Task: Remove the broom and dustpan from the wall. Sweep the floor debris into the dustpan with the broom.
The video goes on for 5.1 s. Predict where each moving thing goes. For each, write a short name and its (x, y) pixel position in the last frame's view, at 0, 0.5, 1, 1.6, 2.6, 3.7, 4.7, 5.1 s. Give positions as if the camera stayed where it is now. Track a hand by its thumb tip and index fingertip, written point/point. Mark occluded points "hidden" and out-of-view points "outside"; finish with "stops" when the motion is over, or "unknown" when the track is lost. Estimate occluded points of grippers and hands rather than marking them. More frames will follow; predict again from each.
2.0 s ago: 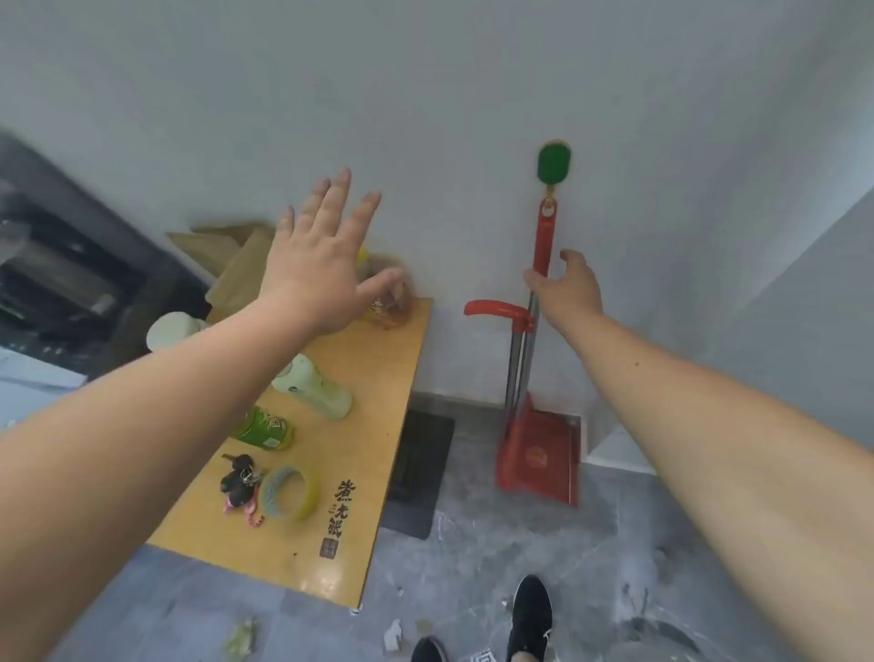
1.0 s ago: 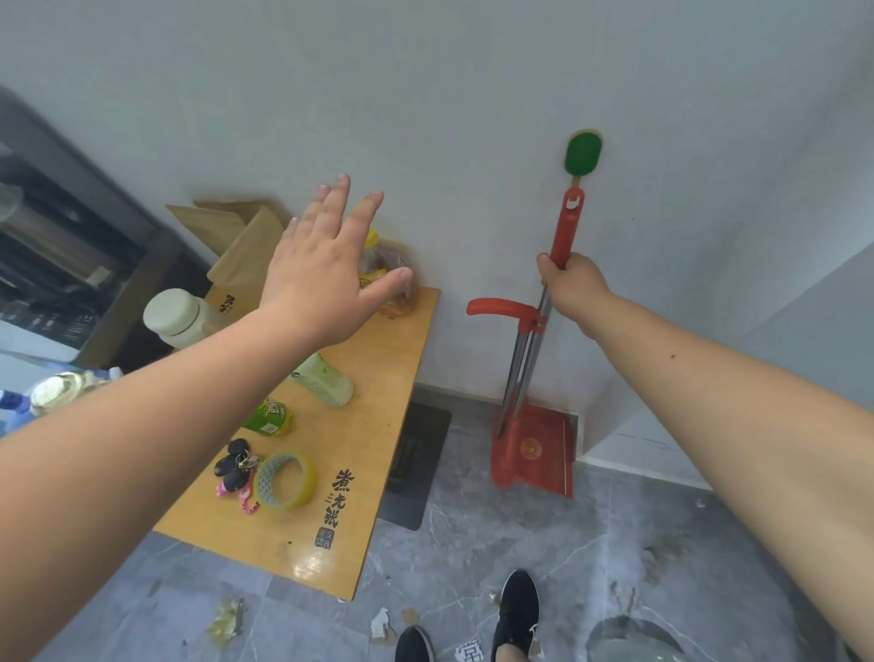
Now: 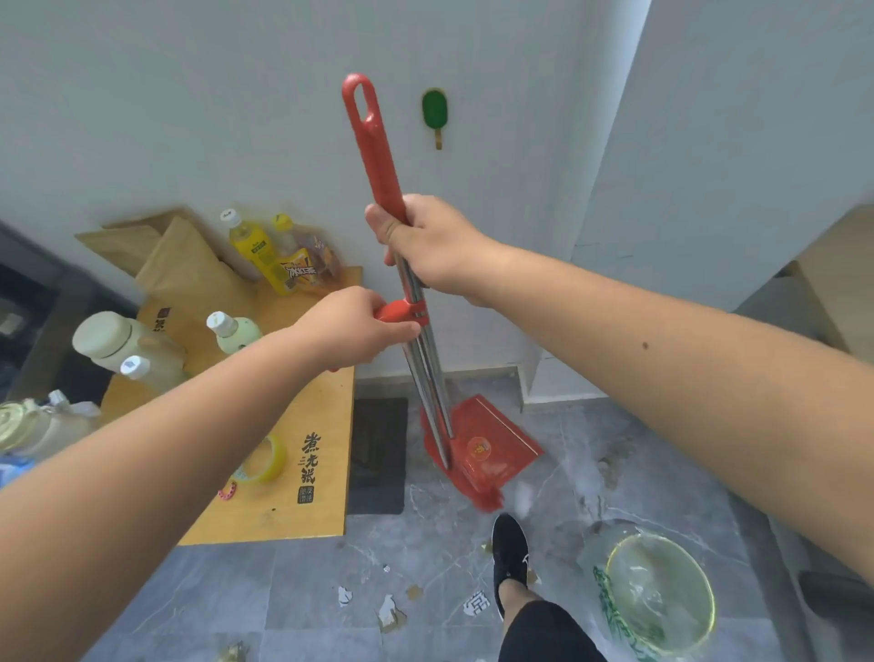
red broom with metal handle: (421, 321) (328, 651) outside outside outside outside outside outside
red long-handled dustpan: (478, 440) outside outside outside outside outside outside outside
paper and cardboard scraps: (399, 607) (399, 607) (399, 607) (399, 607) (399, 607) (399, 607) (399, 607) outside
left hand: (421, 324)/(385, 336) (383, 491)/(333, 512) outside outside outside outside outside outside
right hand: (368, 200)/(384, 239) (243, 396)/(287, 422) (137, 652)/outside outside outside outside outside outside

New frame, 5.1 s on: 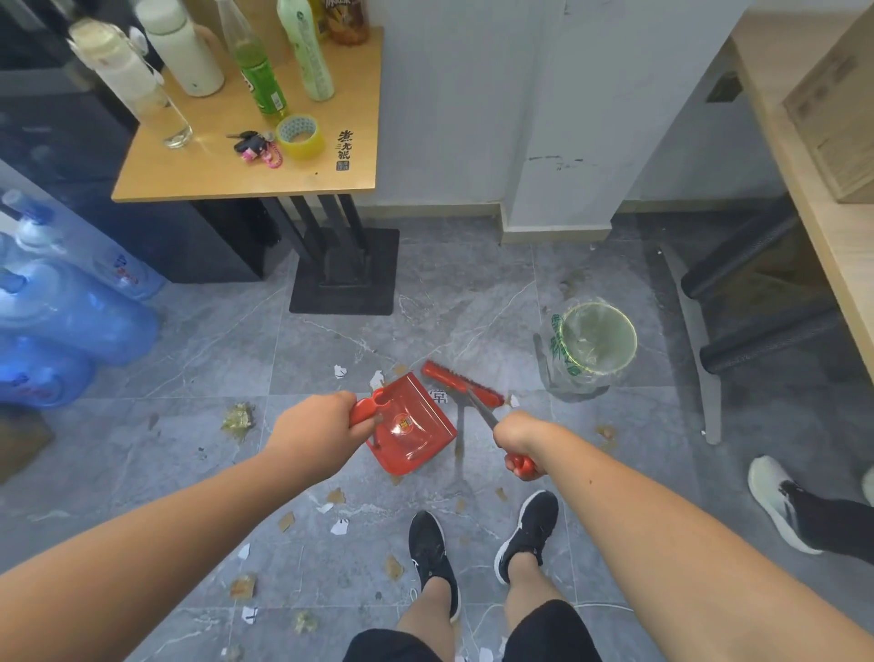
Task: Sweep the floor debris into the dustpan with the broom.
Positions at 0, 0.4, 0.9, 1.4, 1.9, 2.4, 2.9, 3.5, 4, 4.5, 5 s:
red broom with metal handle: (481, 407) (490, 469) (595, 532) (648, 481) (595, 583) (569, 638) (746, 611) (776, 580) (666, 618) outside outside
red long-handled dustpan: (404, 424) (413, 489) (536, 603) (599, 558) (522, 644) outside (639, 645) (669, 605) (575, 654) outside outside
paper and cardboard scraps: (423, 478) (475, 526) outside outside (578, 604) (514, 655) (492, 535) (492, 535) (611, 559) (457, 616) outside
left hand: (378, 406)/(345, 428) (369, 468)/(331, 496) (479, 564)/(439, 598) (541, 517)/(503, 540) (463, 589)/(428, 620) (453, 639)/outside (586, 580)/(541, 600) (615, 546)/(571, 555) (518, 593)/(474, 618) outside outside
right hand: (517, 437)/(508, 436) (529, 517)/(518, 511) (640, 592)/(629, 595) (682, 532)/(657, 513) (634, 658)/(613, 631) outside outside (789, 624)/(768, 611) outside/(657, 653) outside outside

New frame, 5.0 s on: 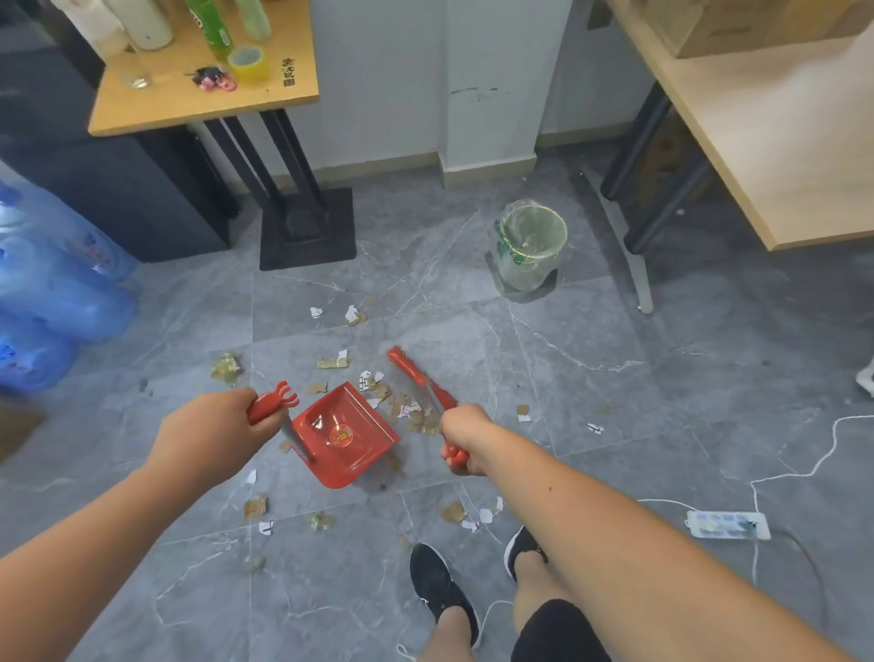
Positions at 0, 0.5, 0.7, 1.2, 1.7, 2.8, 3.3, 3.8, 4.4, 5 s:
red broom with metal handle: (436, 400) (583, 398) (676, 420) (751, 464) (647, 461) (429, 530) (560, 539) (583, 597) (471, 592) (362, 607)
red long-handled dustpan: (340, 435) (485, 400) (563, 408) (665, 423) (550, 449) (304, 589) (403, 533) (438, 562) (352, 591) (253, 634)
paper and cardboard scraps: (396, 403) (474, 410) (474, 410) (474, 410) (474, 410) (363, 436) (369, 410) stops
left hand: (280, 402)/(243, 430) (424, 356)/(390, 371) (508, 349)/(475, 360) (602, 358)/(574, 363) (492, 385)/(458, 397) (224, 559)/(181, 594) (333, 498)/(298, 518) (378, 497)/(339, 512) (310, 528)/(268, 553) (174, 576)/(130, 618)
right hand: (460, 433)/(444, 429) (604, 440)/(589, 433) (684, 467)/(672, 457) (763, 513)/(745, 502) (653, 508)/(642, 501) (455, 577)/(442, 575) (594, 577)/(592, 583) (606, 644)/(602, 645) (471, 623)/(465, 619) (388, 636)/(379, 634)

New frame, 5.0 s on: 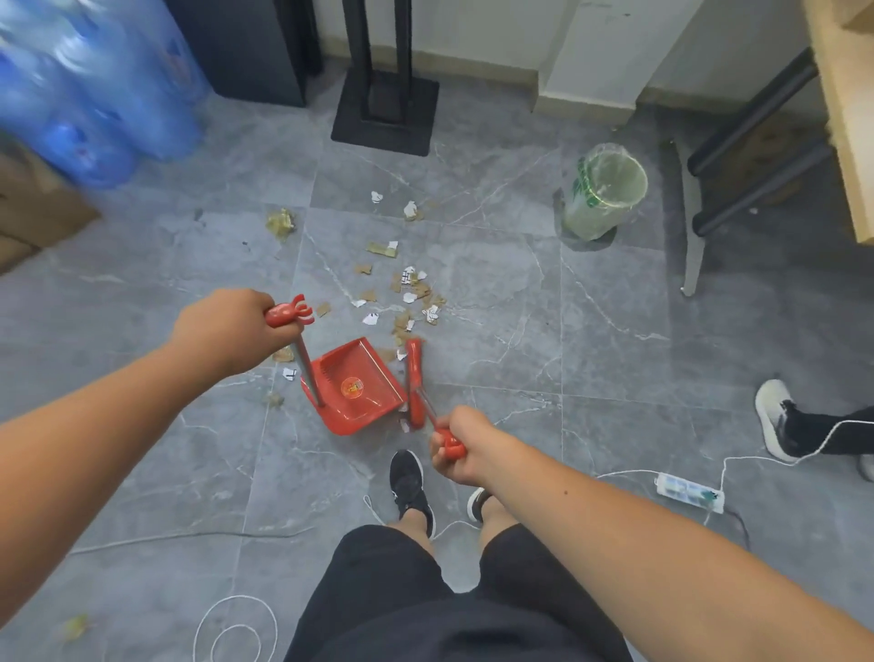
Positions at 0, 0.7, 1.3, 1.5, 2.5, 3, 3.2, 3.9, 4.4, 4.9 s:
red broom with metal handle: (427, 407) (426, 333) (435, 325) (431, 356) (431, 325) (408, 282) (356, 313) (212, 395) (293, 290) (374, 218)
red long-handled dustpan: (352, 388) (296, 334) (322, 356) (325, 395) (375, 426) (337, 435) (300, 468) (142, 564) (183, 422) (257, 291)
paper and cardboard scraps: (412, 300) (412, 300) (412, 300) (412, 300) (406, 293) (413, 282) (390, 290) (390, 290) (390, 290) (378, 222)
left hand: (300, 322)/(263, 340) (208, 277)/(177, 312) (169, 342)/(150, 403) (155, 416)/(144, 488) (248, 457)/(242, 520) (210, 459)/(200, 509) (169, 487)/(160, 537) (33, 597)/(16, 656) (94, 412)/(76, 446) (135, 268)/(115, 298)
right hand: (444, 434)/(440, 428) (461, 346)/(462, 344) (478, 311)/(477, 311) (469, 332)/(466, 334) (452, 295)/(450, 301) (437, 248)/(438, 250) (389, 274)/(392, 273) (241, 368)/(245, 370) (329, 263)/(330, 266) (413, 202)/(412, 209)

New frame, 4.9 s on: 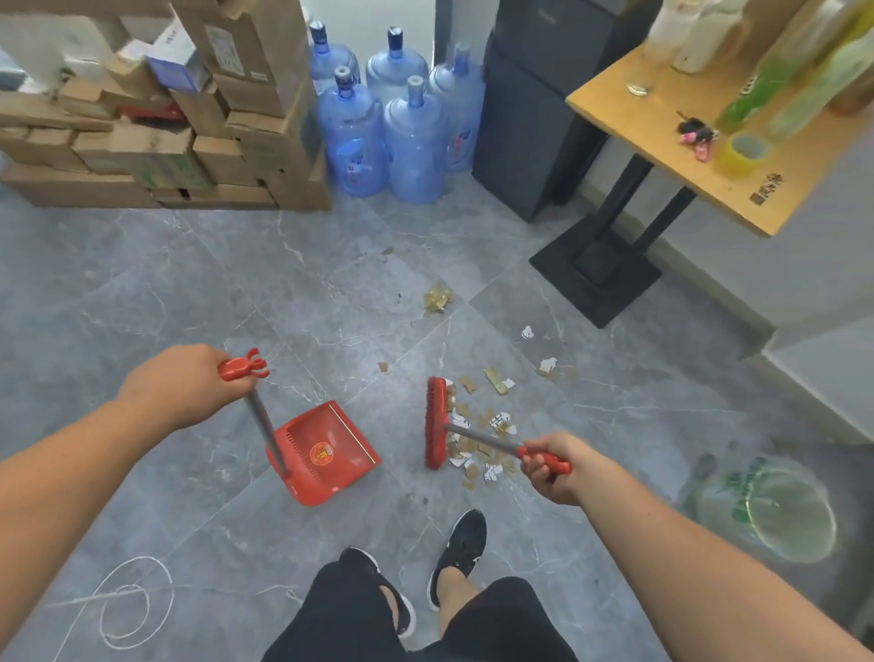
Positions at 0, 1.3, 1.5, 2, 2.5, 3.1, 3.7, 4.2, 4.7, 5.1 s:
red broom with metal handle: (478, 437) (370, 323) (408, 338) (512, 404) (519, 353) (419, 224) (452, 248) (520, 333) (559, 389) (571, 336)
red long-handled dustpan: (321, 455) (237, 317) (271, 314) (397, 340) (413, 321) (345, 226) (373, 233) (448, 272) (493, 331) (485, 317)
paper and cardboard scraps: (478, 444) (432, 399) (432, 399) (483, 440) (478, 438) (478, 438) (478, 438) (478, 438) (486, 444) (494, 432)
crumpled yellow-green wrapper: (437, 299) (437, 299) (437, 299) (437, 299) (437, 299) (437, 299) (450, 300) (502, 360) (516, 408) (521, 394)
left hand: (254, 379)/(219, 397) (209, 274)/(177, 280) (244, 266)/(215, 270) (359, 275)/(329, 279) (377, 256)/(351, 259) (321, 197)/(292, 198) (339, 202)/(315, 201) (426, 232)/(400, 228) (483, 278)/(458, 269) (485, 257)/(459, 250)
right hand: (522, 454)/(517, 458) (401, 343)/(396, 345) (440, 361)/(433, 362) (544, 436)/(539, 438) (546, 388)/(546, 388) (432, 247)/(430, 245) (472, 270)/(470, 267) (540, 368)/(536, 367) (576, 425)/(574, 425) (587, 361)/(588, 360)

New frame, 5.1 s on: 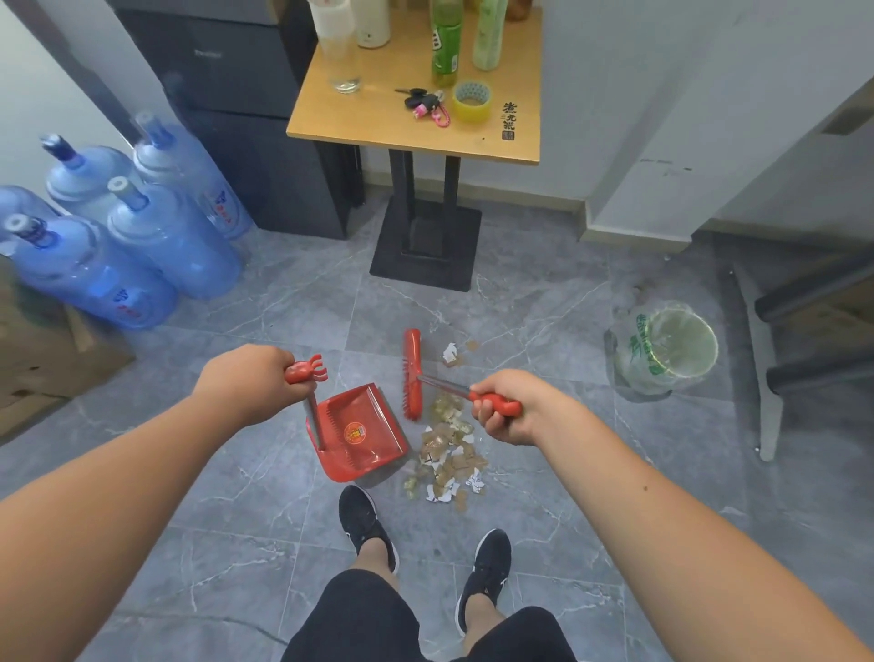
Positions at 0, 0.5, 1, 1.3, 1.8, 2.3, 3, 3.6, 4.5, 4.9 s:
red broom with metal handle: (444, 385) (416, 310) (466, 339) (504, 363) (543, 428) (515, 488) (468, 564) (459, 578) (405, 622) (398, 628)
red long-handled dustpan: (355, 433) (310, 383) (338, 381) (387, 393) (448, 440) (372, 515) (293, 609) (278, 644) (325, 625) (316, 631)
paper and cardboard scraps: (448, 460) (448, 460) (448, 460) (448, 460) (457, 457) (453, 466) (435, 494) (432, 496) (406, 522) (403, 524)
crumpled yellow-green wrapper: (445, 411) (445, 411) (445, 411) (445, 411) (451, 416) (439, 440) (419, 472) (416, 473) (371, 505) (361, 508)
left hand: (310, 376)/(278, 390) (273, 351)/(240, 367) (295, 351)/(267, 364) (333, 360)/(306, 372) (376, 424)/(344, 442) (314, 509)/(276, 526) (205, 598)/(156, 626) (210, 638)/(161, 659) (269, 617)/(232, 642) (256, 626)/(221, 650)
right hand: (473, 397)/(474, 397) (440, 355)/(440, 350) (517, 375)/(516, 377) (556, 402)/(556, 405) (597, 477)/(590, 474) (576, 550)/(568, 548) (532, 647)/(526, 641) (513, 658)/(509, 656) outside outside

